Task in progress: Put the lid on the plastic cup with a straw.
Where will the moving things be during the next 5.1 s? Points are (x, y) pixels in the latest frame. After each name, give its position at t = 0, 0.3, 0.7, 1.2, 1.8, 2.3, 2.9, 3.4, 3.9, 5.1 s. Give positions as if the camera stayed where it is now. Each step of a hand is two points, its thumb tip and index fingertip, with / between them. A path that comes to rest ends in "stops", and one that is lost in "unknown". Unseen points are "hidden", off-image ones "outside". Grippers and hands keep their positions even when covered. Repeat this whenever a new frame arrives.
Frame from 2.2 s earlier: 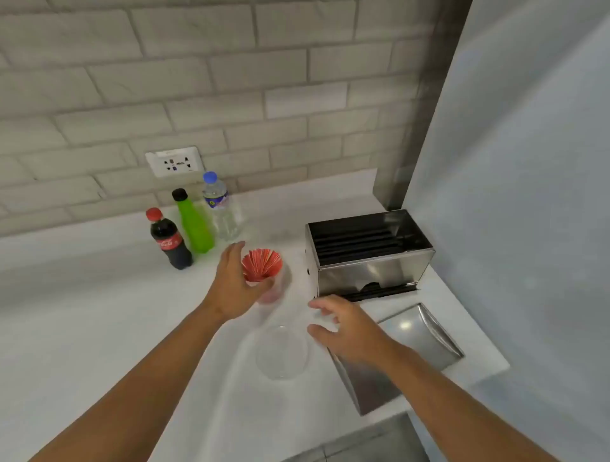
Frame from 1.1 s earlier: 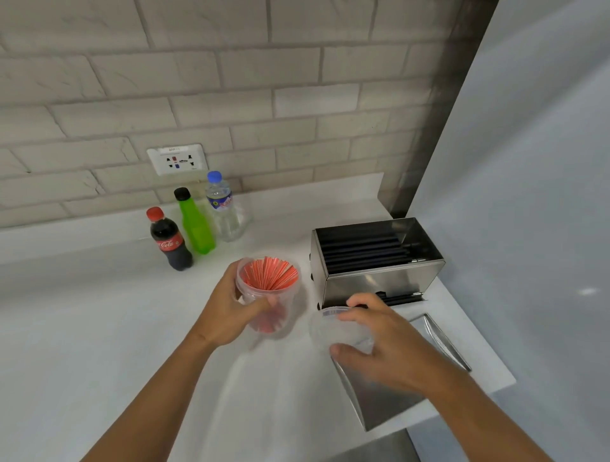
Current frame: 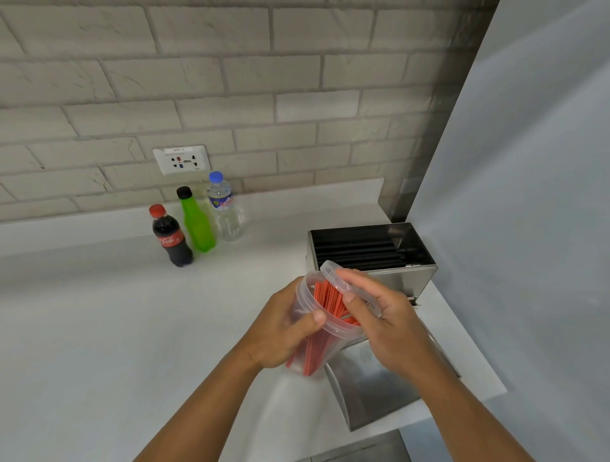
clear plastic cup of red straws: (317, 324) (322, 317) (331, 313) (335, 329) (332, 327) (338, 345) (343, 315) (336, 321) (336, 313) (329, 310)
clear round plastic lid: (349, 288) (341, 281) (342, 279) (353, 287) (347, 279) (345, 296) (360, 279) (368, 306) (366, 303) (358, 294)
left hand: (328, 299)/(333, 278) (331, 294)/(333, 272) (327, 267)/(336, 261) (319, 277)/(328, 252) (309, 266)/(315, 257) (314, 290)/(322, 278) (325, 293)/(318, 274) (318, 293)/(326, 302) (314, 282)/(325, 291) (305, 283)/(318, 289)
right hand: (347, 293)/(335, 271) (344, 291)/(333, 266) (342, 296)/(340, 265) (354, 304)/(348, 271) (362, 295)/(354, 273) (362, 315)/(354, 288) (371, 299)/(370, 275) (357, 314)/(358, 266) (355, 310)/(359, 256) (340, 300)/(341, 254)

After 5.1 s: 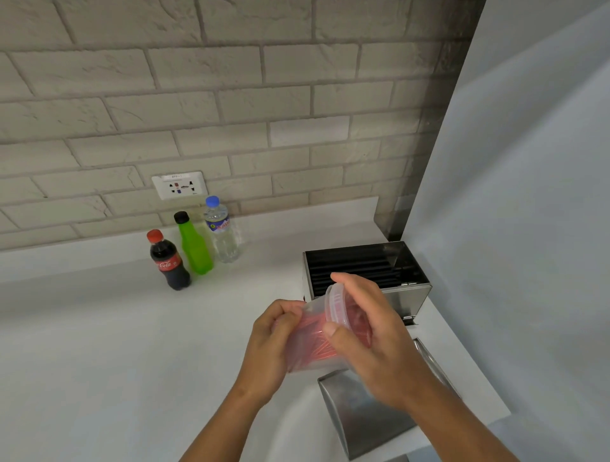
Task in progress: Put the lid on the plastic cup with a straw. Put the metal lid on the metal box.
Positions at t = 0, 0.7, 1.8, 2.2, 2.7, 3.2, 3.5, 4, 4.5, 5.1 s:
clear plastic cup of red straws: (319, 335) (301, 345) (250, 351) (261, 347) stops
clear round plastic lid: (347, 319) (315, 328) (249, 339) (256, 338) stops
curved stainless steel lid: (385, 400) (385, 400) (385, 400) (385, 400) (384, 394) (379, 395) (376, 377) (386, 326) (369, 274) (358, 252)
left hand: (296, 308)/(310, 313) (267, 321)/(289, 320) (221, 325)/(236, 345) (237, 326)/(244, 324) (346, 400)/(320, 380) (351, 388)/(339, 369) (330, 361)/(322, 323) (332, 310)/(313, 275) (311, 257)/(300, 252) (309, 256)/(302, 284)
right hand: (329, 325)/(330, 279) (331, 306)/(315, 317) (273, 327)/(267, 340) (321, 336)/(312, 334) (419, 345)/(422, 338) (427, 362)/(421, 367) (424, 367)/(414, 365) (442, 354)/(424, 359) (422, 311)/(417, 291) (416, 241)/(412, 242)

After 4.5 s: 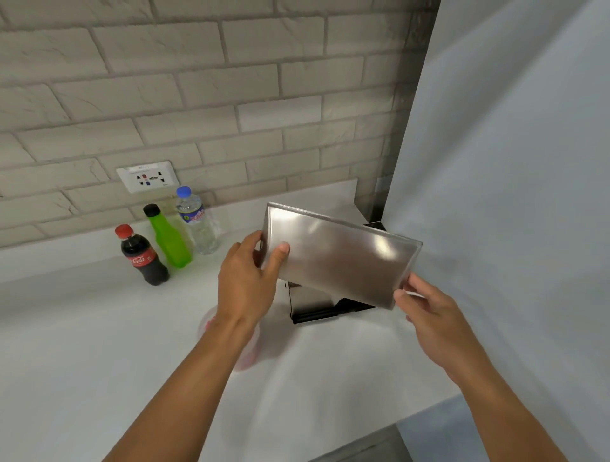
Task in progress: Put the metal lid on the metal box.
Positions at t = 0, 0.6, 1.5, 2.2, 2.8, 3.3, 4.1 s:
curved stainless steel lid: (338, 255) (331, 234) (338, 244) (342, 246) (345, 246) stops
left hand: (282, 241)/(272, 237) (283, 241)/(277, 270) (297, 246)/(289, 274) (302, 248)/(290, 264) (359, 277)/(363, 244) (370, 270)/(380, 243) (368, 268)/(374, 246)
right hand: (395, 288)/(388, 269) (389, 219)/(387, 221) (384, 231)/(386, 243) (393, 242)/(390, 235) (397, 271)/(396, 242) (397, 271)/(397, 243) (395, 274)/(398, 248)

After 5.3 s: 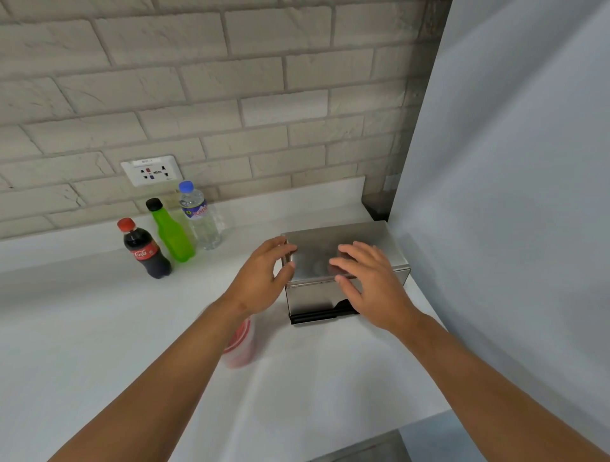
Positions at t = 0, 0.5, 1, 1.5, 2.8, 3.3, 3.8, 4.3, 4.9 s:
curved stainless steel lid: (343, 251) (341, 250) (340, 251) (340, 249) (320, 200) (326, 185) stops
stainless steel straw dispenser box: (343, 284) (343, 284) (343, 284) (342, 283) (322, 230) (328, 215) stops
left hand: (291, 264)/(293, 247) (322, 263)/(320, 242) (320, 256)/(316, 238) (318, 258)/(299, 234) (301, 208)/(272, 190) (309, 194)/(287, 180) (309, 195)/(288, 179) (299, 203)/(286, 190) (250, 271)/(253, 255)
right hand: (342, 276)/(336, 263) (375, 260)/(379, 241) (358, 244)/(364, 225) (368, 256)/(380, 226) (340, 210)/(361, 182) (345, 195)/(363, 170) (346, 195)/(365, 170) (352, 205)/(371, 181) (301, 277)/(297, 257)

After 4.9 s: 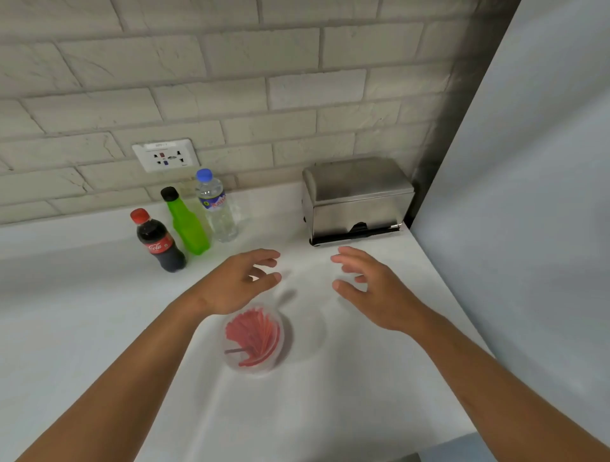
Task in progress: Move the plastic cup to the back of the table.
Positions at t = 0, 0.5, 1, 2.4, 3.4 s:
clear plastic cup of red straws: (254, 338) (250, 342) (251, 343) (268, 234) (272, 213)
clear round plastic lid: (252, 334) (242, 337) (243, 339) (265, 222) (269, 201)
left hand: (279, 275)/(281, 255) (240, 333)/(244, 296) (238, 363)/(238, 312) (254, 239)/(246, 213) (260, 215)/(250, 192)
right hand: (336, 284)/(331, 261) (274, 355)/(274, 318) (258, 369)/(268, 324) (277, 236)/(280, 218) (280, 216)/(277, 199)

